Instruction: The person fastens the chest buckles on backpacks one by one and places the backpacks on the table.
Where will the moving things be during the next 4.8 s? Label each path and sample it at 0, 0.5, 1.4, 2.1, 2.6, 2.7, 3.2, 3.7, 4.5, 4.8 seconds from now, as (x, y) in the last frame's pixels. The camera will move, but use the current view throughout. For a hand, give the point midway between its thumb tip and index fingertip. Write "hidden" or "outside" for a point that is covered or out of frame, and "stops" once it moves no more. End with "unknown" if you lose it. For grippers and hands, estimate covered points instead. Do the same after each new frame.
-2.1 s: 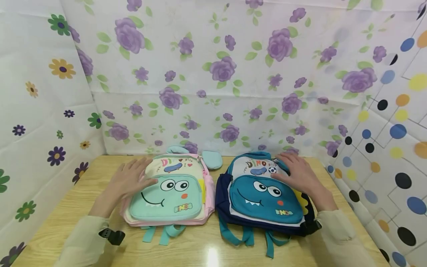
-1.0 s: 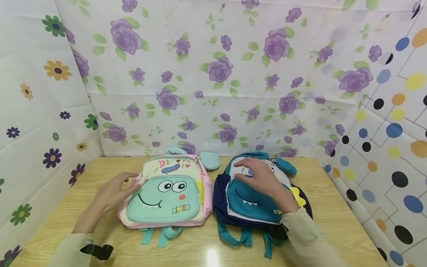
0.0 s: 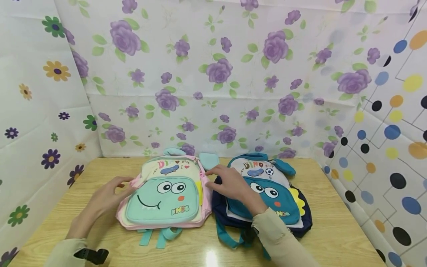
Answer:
pink and mint dinosaur backpack: (165, 192) (165, 192) (165, 192) (165, 192) (165, 193) (164, 193) (162, 192) (159, 192) (155, 190) (154, 189)
left hand: (134, 181) (130, 184) (130, 188) (131, 188) (134, 186) (133, 186) (134, 185) (130, 184) (125, 179) (126, 174)
right hand: (204, 178) (193, 183) (184, 194) (183, 196) (182, 199) (181, 199) (179, 200) (176, 201) (171, 202) (170, 202)

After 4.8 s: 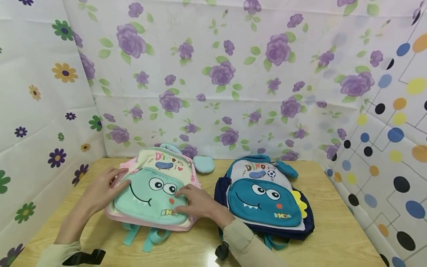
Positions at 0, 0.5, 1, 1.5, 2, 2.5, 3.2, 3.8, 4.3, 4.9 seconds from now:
pink and mint dinosaur backpack: (157, 188) (155, 186) (155, 183) (154, 182) (153, 180) (152, 180) (153, 179) (155, 179) (159, 180) (161, 180)
left hand: (130, 174) (131, 168) (134, 163) (137, 160) (141, 155) (147, 152) (155, 151) (165, 152) (169, 153) (173, 152)
right hand: (173, 202) (171, 202) (170, 201) (168, 200) (165, 200) (162, 197) (157, 197) (156, 196) (168, 176) (176, 160)

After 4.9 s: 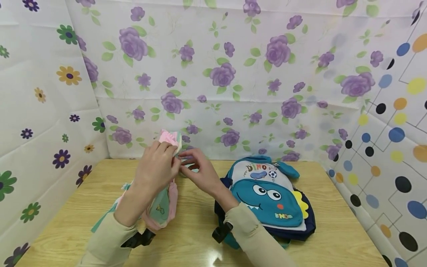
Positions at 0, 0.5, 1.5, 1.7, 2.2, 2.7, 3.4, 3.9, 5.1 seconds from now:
pink and mint dinosaur backpack: (163, 180) (165, 180) (169, 179) (171, 177) (176, 178) (176, 180) (171, 186) (168, 189) (169, 192)
left hand: (175, 152) (178, 150) (185, 150) (180, 155) (175, 172) (178, 180) (184, 194) (185, 202) (188, 214)
right hand: (178, 160) (179, 158) (185, 160) (188, 159) (197, 159) (202, 163) (203, 179) (202, 188) (207, 192)

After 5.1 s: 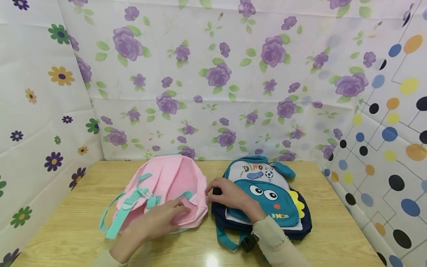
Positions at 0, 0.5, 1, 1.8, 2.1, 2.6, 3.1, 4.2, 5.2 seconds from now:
left hand: (185, 216) (169, 190) (154, 185) (147, 187) (146, 190) (145, 195) stops
right hand: (204, 193) (199, 190) (185, 190) (164, 190) (156, 192) (150, 196) (151, 197) (162, 203) (163, 198)

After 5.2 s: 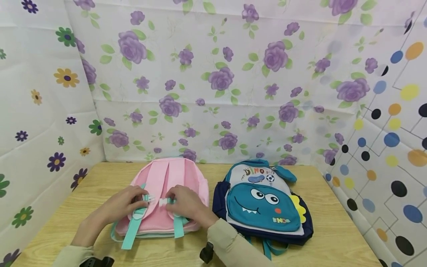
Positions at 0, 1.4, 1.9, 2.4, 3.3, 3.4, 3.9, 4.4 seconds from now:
left hand: (149, 198) (153, 194) (156, 193) (158, 195) (186, 195) (189, 194) (197, 196) (205, 198)
right hand: (165, 200) (165, 190) (164, 189) (163, 191) (194, 191) (197, 191) (210, 189) (226, 188)

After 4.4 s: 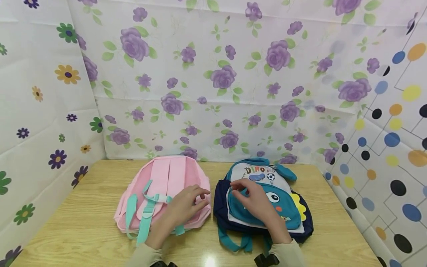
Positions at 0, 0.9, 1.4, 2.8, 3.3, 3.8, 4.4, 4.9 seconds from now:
navy and teal dinosaur backpack: (262, 200) (262, 200) (262, 200) (262, 200) (262, 199) (259, 198) (258, 196) (254, 192)
left hand: (207, 196) (217, 195) (219, 194) (223, 194) (224, 192) (226, 184) (231, 179) (231, 172)
right hand: (228, 187) (257, 182) (267, 183) (266, 190) (265, 190) (263, 189) (262, 187) (257, 188)

